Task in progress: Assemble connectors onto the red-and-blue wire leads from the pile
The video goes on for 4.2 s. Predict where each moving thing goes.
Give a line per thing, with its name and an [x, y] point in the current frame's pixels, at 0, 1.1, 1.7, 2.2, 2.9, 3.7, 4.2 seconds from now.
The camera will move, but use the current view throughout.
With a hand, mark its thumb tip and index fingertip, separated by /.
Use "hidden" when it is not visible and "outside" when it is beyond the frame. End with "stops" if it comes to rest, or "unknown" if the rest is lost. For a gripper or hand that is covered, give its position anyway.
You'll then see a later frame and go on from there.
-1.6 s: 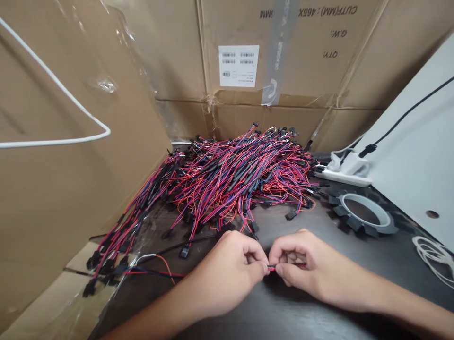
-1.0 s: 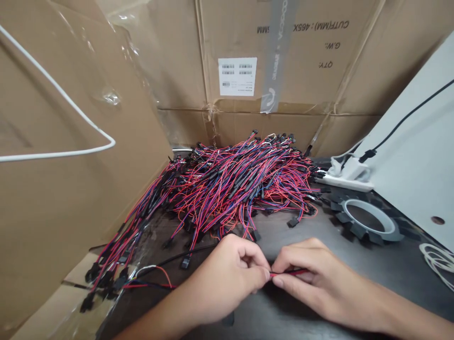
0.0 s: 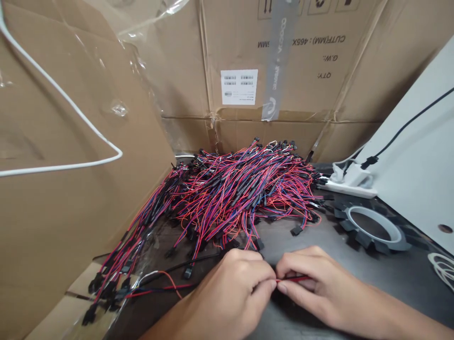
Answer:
red-and-blue wire harness with black connectors: [277, 280] [276, 281] [273, 275] [273, 278] [285, 283] [287, 292] [281, 284]
small piece of black tape with gray underside: hidden hidden hidden hidden hidden [387, 234] [293, 271]
left hand: [271, 282]/[277, 302] [269, 282]/[276, 296] [268, 275]/[273, 294] [273, 279]/[273, 292] [280, 282]/[286, 295] [284, 291]/[287, 301] [278, 280]/[282, 292]
right hand: [279, 283]/[284, 291] [280, 281]/[284, 296] [277, 278]/[287, 294] [276, 281]/[290, 294] outside [403, 236]/[391, 241] [294, 275]/[293, 274]

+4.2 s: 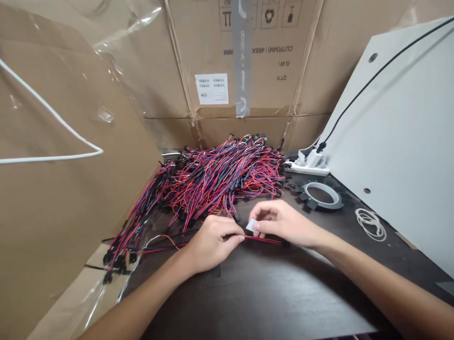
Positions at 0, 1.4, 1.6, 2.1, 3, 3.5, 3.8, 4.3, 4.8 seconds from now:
red-and-blue wire harness with black connectors: [246, 237] [246, 238] [246, 238] [249, 241] [246, 241] [245, 241] [250, 250] [253, 256] [253, 256]
small piece of black tape with gray underside: [252, 226] [250, 248] [250, 248] [251, 251] hidden hidden [256, 244] [256, 251] [255, 250]
left hand: [244, 234]/[247, 242] [243, 238]/[246, 246] [242, 239]/[250, 244] [245, 239]/[249, 250] [245, 239]/[245, 249] [244, 241]/[246, 252] [245, 251]/[247, 263] [248, 253]/[243, 270] [248, 253]/[241, 270]
right hand: [251, 228]/[253, 228] [253, 244]/[255, 260] [254, 245]/[251, 259] [255, 249]/[250, 259] [261, 248]/[247, 253] [257, 247]/[247, 256] [256, 244]/[255, 248] [252, 255]/[252, 249] [247, 255]/[250, 247]

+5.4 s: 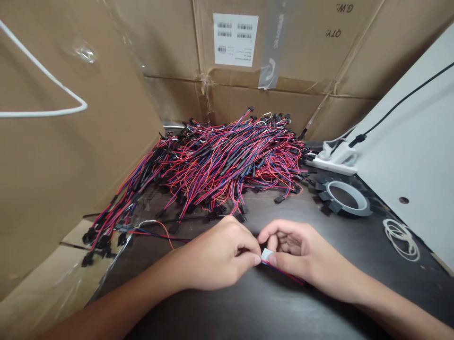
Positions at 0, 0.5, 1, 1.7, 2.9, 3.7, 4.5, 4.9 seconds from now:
red-and-blue wire harness with black connectors: [262, 262] [265, 263] [260, 255] [258, 248] [264, 258] [263, 261] [261, 264] [261, 256]
small piece of black tape with gray underside: [267, 255] [270, 246] [267, 262] [269, 256] [269, 251] [268, 256] [267, 263] [267, 257]
left hand: [256, 257]/[252, 275] [261, 259]/[254, 279] [257, 252]/[256, 270] [254, 246]/[255, 257] [258, 254]/[253, 272] [256, 257]/[252, 273] [255, 259]/[252, 274] [255, 254]/[254, 271]
right hand: [260, 259]/[259, 250] [267, 247]/[265, 239] [262, 267]/[266, 272] [262, 262]/[270, 265] [261, 254]/[268, 256] [260, 260]/[267, 261] [263, 271]/[265, 263] [267, 290]/[265, 259]

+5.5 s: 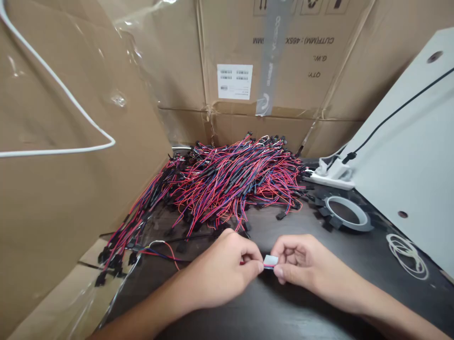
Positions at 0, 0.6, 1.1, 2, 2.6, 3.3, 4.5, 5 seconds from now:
left hand: [261, 264]/[261, 279] [268, 267]/[267, 283] [272, 267]/[264, 277] [277, 269]/[269, 281] [271, 267]/[268, 279] [266, 260]/[259, 282] [268, 272]/[266, 272] [272, 271]/[262, 268]
right hand: [272, 274]/[273, 271] [273, 271]/[273, 274] [278, 267]/[272, 265] [281, 270]/[276, 281] [271, 258]/[279, 256] [268, 268]/[273, 263] [280, 260]/[271, 274] [282, 266]/[269, 267]

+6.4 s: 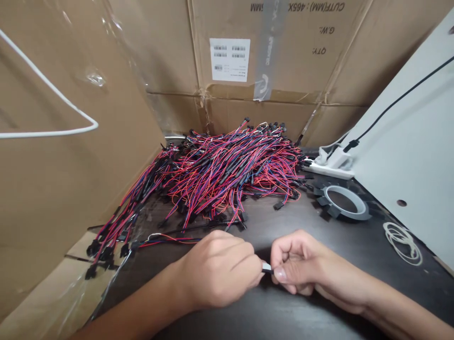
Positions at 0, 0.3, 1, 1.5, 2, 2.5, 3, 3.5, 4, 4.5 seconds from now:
red-and-blue wire harness with black connectors: [264, 269] [265, 269] [260, 256] [256, 253] [258, 248] [269, 254] [273, 266] [269, 257] [258, 252] [257, 252]
small piece of black tape with gray underside: [267, 267] [269, 266] [268, 254] [269, 252] [270, 249] [270, 255] [271, 267] [271, 258] [266, 254] [267, 253]
left hand: [261, 264]/[250, 275] [260, 265]/[251, 279] [258, 254]/[261, 262] [263, 259]/[264, 266] [266, 255]/[266, 266] [270, 261]/[265, 265] [281, 269]/[264, 271] [269, 263]/[261, 267] [262, 262]/[261, 265] [256, 257]/[260, 266]
right hand: [269, 278]/[282, 282] [271, 273]/[278, 276] [270, 260]/[274, 259] [268, 254]/[272, 255] [269, 253]/[271, 253] [283, 253]/[270, 259] [278, 270]/[280, 286] [288, 265]/[273, 268] [273, 259]/[266, 264] [276, 257]/[271, 263]

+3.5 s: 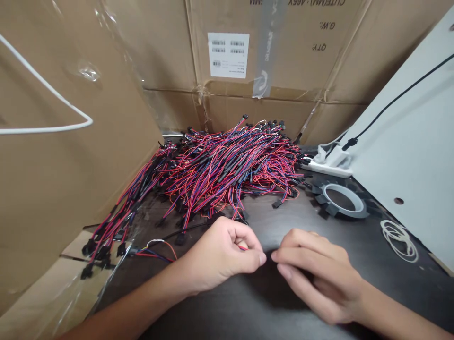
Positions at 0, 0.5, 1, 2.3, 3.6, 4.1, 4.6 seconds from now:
red-and-blue wire harness with black connectors: [267, 256] [256, 251] [256, 250] [263, 248] [255, 252] [260, 250] [259, 251]
small piece of black tape with gray underside: [270, 257] [264, 253] [265, 252] hidden [260, 252] hidden hidden
left hand: [267, 262]/[259, 266] [261, 261]/[259, 264] [255, 256]/[258, 265] [258, 255]/[248, 265] [251, 254]/[253, 262] [256, 252]/[249, 266] [256, 254]/[248, 268]
right hand: [286, 264]/[271, 266] [271, 257]/[264, 263] [274, 255]/[269, 261] [267, 253]/[271, 264] [266, 252]/[267, 261] [266, 252]/[268, 264] [265, 255]/[268, 267]

